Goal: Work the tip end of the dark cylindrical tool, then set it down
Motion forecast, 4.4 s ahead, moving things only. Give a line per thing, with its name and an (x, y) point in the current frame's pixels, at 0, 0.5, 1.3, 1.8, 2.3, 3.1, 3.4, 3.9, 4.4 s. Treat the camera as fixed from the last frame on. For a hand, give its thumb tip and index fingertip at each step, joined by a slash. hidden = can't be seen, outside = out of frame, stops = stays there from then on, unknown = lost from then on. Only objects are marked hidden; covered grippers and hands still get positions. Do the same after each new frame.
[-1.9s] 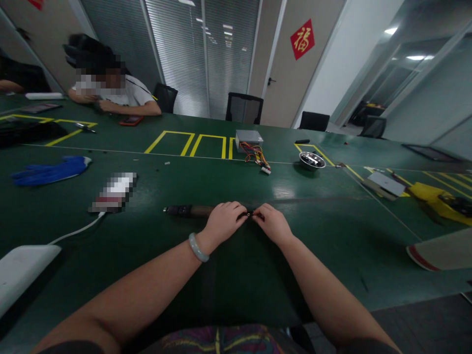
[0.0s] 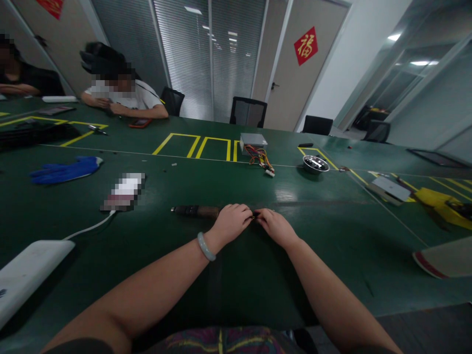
dark cylindrical electric screwdriver with cord: (216, 212) (216, 213) (217, 213) (333, 219) (340, 219) stops
left hand: (252, 219)/(251, 219) (251, 219)/(251, 218) (248, 228)/(257, 225) (250, 242)/(256, 244) (250, 242)/(257, 242) (251, 246)/(253, 227) (255, 247)/(255, 228) (255, 259)/(253, 237) (255, 264)/(253, 241)
right hand: (259, 220)/(257, 218) (258, 218)/(256, 216) (259, 216)/(259, 215) (371, 242)/(371, 243) (370, 243)/(372, 238) (230, 231)/(217, 214) (231, 237)/(221, 219) (230, 238)/(219, 225) (231, 239)/(219, 226)

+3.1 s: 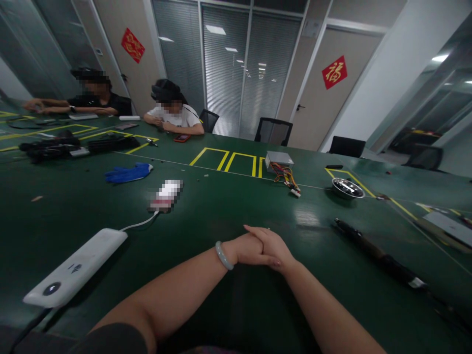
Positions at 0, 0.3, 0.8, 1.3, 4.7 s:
dark cylindrical electric screwdriver with cord: (382, 258) (382, 258) (382, 258) (382, 258) (240, 230)
left hand: (278, 268)/(279, 248) (283, 270)/(281, 249) (282, 283)/(278, 259) (282, 289)/(279, 263) (278, 251)/(274, 247)
right hand: (256, 248)/(245, 228) (257, 254)/(248, 234) (256, 256)/(246, 240) (257, 256)/(247, 241) (263, 240)/(260, 221)

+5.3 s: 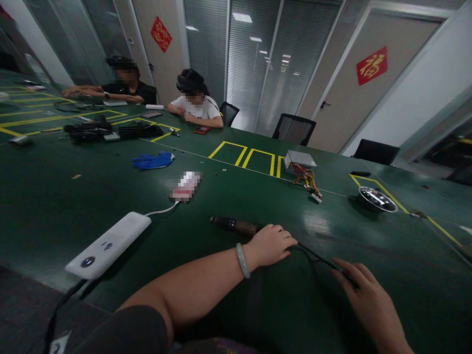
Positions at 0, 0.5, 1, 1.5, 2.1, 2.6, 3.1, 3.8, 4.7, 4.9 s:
left hand: (292, 255)/(297, 244) (287, 247)/(293, 245) (288, 246)/(295, 243) (287, 246)/(287, 241) stops
right hand: (336, 274)/(332, 261) (320, 244)/(318, 242) (308, 252)/(304, 249) (297, 255)/(296, 254) (295, 253)/(295, 253) (299, 247)/(297, 247) (296, 249)/(293, 249) (297, 247)/(293, 245) (301, 252)/(299, 250) (300, 249)/(296, 247)

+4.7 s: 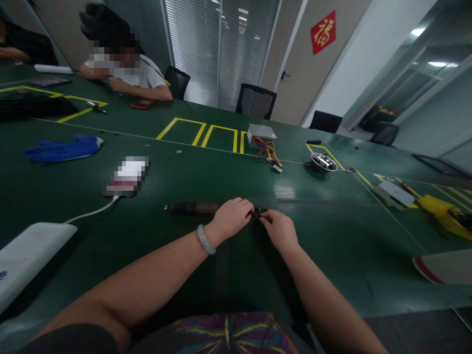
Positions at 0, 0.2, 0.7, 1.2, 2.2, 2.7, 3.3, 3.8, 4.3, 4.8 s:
dark cylindrical electric screwdriver with cord: (212, 209) (212, 210) (214, 210) (213, 209) (224, 210) (278, 213) (338, 216) (338, 216) (338, 216) (335, 213)
left hand: (251, 215)/(252, 214) (251, 216)/(252, 214) (251, 216)/(251, 214) (251, 215)/(252, 214) (258, 225)/(265, 220) (258, 235)/(265, 218) (258, 251)/(265, 210) (257, 254)/(266, 216) (259, 246)/(269, 222) (259, 244)/(270, 222)
right hand: (263, 219)/(261, 218) (262, 217)/(258, 216) (262, 217)/(257, 216) (261, 213)/(256, 204) (275, 209)/(269, 207) unknown

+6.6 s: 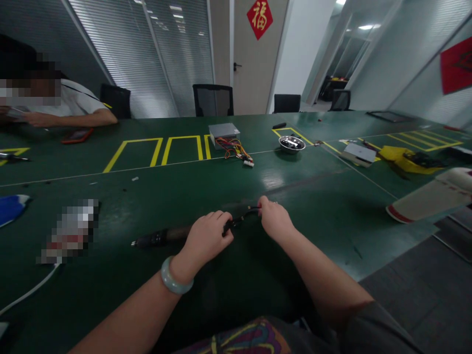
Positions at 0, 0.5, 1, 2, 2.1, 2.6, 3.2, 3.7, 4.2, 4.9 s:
dark cylindrical electric screwdriver with cord: (187, 234) (190, 231) (190, 232) (187, 234) (187, 235) (191, 234) (192, 230) (286, 198) (329, 193) (328, 192)
left hand: (230, 230)/(232, 223) (232, 227)/(233, 225) (233, 228)/(234, 224) (233, 228)/(235, 225) (232, 228)/(235, 225) (233, 227)/(234, 223) (249, 265)/(240, 265) (247, 265)/(241, 262) (247, 264)/(242, 261) (241, 268)/(246, 250)
right hand: (262, 209)/(259, 208) (248, 221)/(245, 220) (246, 224)/(244, 224) (243, 225)/(240, 225) (242, 224)/(239, 223) (243, 223)/(234, 217) (242, 223)/(231, 218) (328, 203)/(316, 197) (358, 207)/(358, 205) (215, 249)/(195, 237)

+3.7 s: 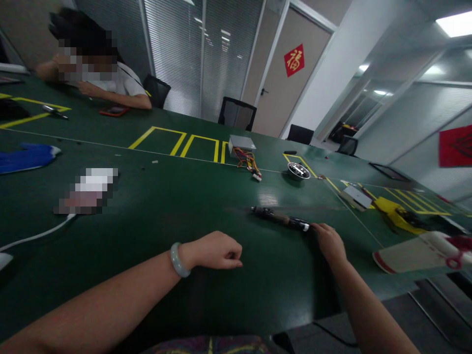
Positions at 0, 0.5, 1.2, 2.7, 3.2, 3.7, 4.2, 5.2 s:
dark cylindrical electric screwdriver with cord: (282, 219) (323, 225) (322, 225) (322, 225) (322, 225) (322, 225) (322, 225) (316, 222)
left hand: (239, 267)/(234, 263) (241, 266)/(236, 262) (235, 268)/(240, 254) (227, 252)/(236, 249) (228, 257)/(233, 258) unknown
right hand: (321, 233)/(311, 225) (348, 245)/(348, 243) (214, 244)/(201, 227) (219, 242)/(202, 236) (217, 245)/(203, 240) (215, 249)/(204, 246) (230, 243)/(208, 218) (318, 232)/(325, 227)

